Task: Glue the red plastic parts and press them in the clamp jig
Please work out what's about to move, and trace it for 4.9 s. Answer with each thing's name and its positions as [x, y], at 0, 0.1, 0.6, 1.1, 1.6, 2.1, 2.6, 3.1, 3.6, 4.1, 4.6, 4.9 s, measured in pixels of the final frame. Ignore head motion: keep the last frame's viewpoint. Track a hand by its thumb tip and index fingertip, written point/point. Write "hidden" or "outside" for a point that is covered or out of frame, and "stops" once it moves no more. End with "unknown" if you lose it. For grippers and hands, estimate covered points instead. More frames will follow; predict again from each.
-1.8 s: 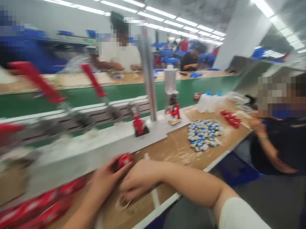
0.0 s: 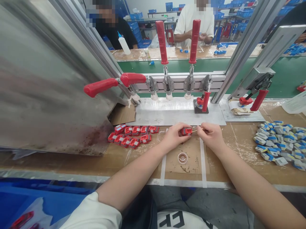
red plastic toy car shell: [186, 132] [186, 130] [186, 131] [187, 132] [187, 131] [187, 129] [186, 124] [186, 124] [187, 125] [187, 125] [188, 127] [204, 124]
thin glue applicator stick: [194, 131] [193, 137] [185, 157] [193, 128] [193, 130] [191, 147] [184, 155] stops
white and blue plastic insert: hidden hidden hidden hidden hidden hidden hidden hidden [199, 122] [194, 126] [194, 126] hidden
left hand: [190, 136]/[191, 129] [190, 136]/[192, 129] [191, 137]/[193, 129] [191, 137]/[193, 129] [191, 137]/[193, 129] [191, 135]/[190, 125] [191, 128]/[188, 116] [190, 130]/[189, 119] [189, 133]/[188, 119] [189, 132]/[188, 121] [192, 132]/[191, 123] [201, 130]/[207, 121]
right hand: [199, 127]/[208, 136] [197, 133]/[206, 141] [186, 155]/[197, 155] [197, 124]/[204, 133] [197, 126]/[203, 133] [192, 141]/[203, 148] [247, 120]/[247, 125] [262, 128]/[261, 128] [201, 123]/[197, 117] [193, 130]/[193, 123] [192, 130]/[192, 122] [200, 125]/[201, 118]

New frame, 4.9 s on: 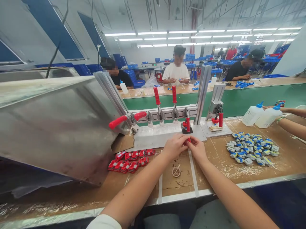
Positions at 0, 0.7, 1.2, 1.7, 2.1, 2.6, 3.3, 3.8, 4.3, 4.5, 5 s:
red plastic toy car shell: [188, 140] [192, 136] [194, 136] [187, 133] [185, 125] stops
red-handled toggle clamp: [188, 124] [192, 112] [187, 89] [186, 94] [188, 94] [195, 113] [191, 117] [189, 120] [188, 124] stops
assembled red toy car: [185, 125] [185, 125] [185, 125] [185, 125] [185, 125] hidden hidden hidden [200, 130] [185, 147] hidden
left hand: [187, 146]/[189, 138] [195, 107]/[194, 102] [192, 86]/[191, 85] [191, 137]/[190, 132] [189, 127]/[186, 123] stops
right hand: [185, 141]/[186, 136] [194, 135]/[194, 133] [195, 135]/[195, 133] [188, 132]/[190, 130] [188, 98]/[191, 92] [186, 109]/[189, 115] [185, 118]/[190, 114] [185, 122]/[192, 113] [195, 133]/[196, 130] [183, 147]/[181, 145] [171, 152]/[175, 153]

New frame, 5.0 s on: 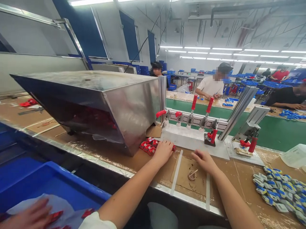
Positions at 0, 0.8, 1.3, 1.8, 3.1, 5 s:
red plastic toy car shell: [173, 148] [192, 158] [192, 159] [191, 158] [192, 158] hidden
thin glue applicator stick: [193, 173] [198, 168] [197, 153] [198, 158] [196, 154] hidden
left hand: [172, 152]/[173, 148] [195, 162]/[196, 156] stops
right hand: [192, 154]/[194, 158] [198, 162]/[205, 166] [199, 150]/[205, 158] [201, 155]/[208, 161] [199, 152]/[204, 158] [237, 157]/[235, 156]

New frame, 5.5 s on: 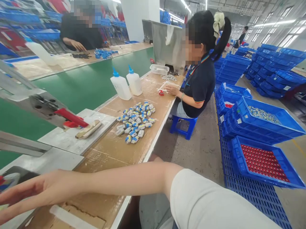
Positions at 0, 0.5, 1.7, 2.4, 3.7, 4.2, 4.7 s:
red plastic toy car shell: hidden hidden outside [65, 145] [65, 127] stops
red-handled toggle clamp on post: [72, 118] [72, 118] [72, 118] [72, 118] [73, 118] [68, 123] [68, 123]

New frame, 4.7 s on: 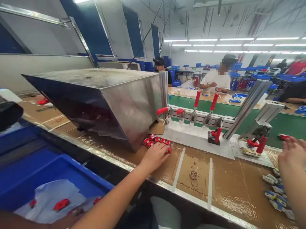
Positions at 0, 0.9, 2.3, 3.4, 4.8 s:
red plastic toy car shell: [169, 149] [191, 149] [194, 153] [193, 154] [200, 143]
thin glue applicator stick: [195, 171] [195, 170] [201, 152] [199, 154] [196, 170]
left hand: [168, 154]/[169, 149] [196, 154]/[195, 147] [197, 161]/[196, 149] [197, 160]/[197, 151] [205, 149]/[201, 138]

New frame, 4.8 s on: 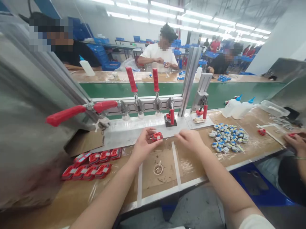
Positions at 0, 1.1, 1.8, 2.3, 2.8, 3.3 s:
red plastic toy car shell: [155, 137] [159, 140] [163, 149] [163, 136] [166, 134] [164, 127]
white and blue plastic insert: hidden [170, 140] [167, 140] [165, 140] [166, 139] [166, 131]
left hand: [161, 141]/[154, 131] [162, 143]/[161, 137] [163, 148]/[169, 145] [165, 141]/[163, 135] unknown
right hand: [177, 136]/[182, 140] [168, 142]/[166, 137] [162, 145]/[159, 142] [164, 142]/[162, 134] [165, 143]/[164, 132] [175, 115]/[176, 119]

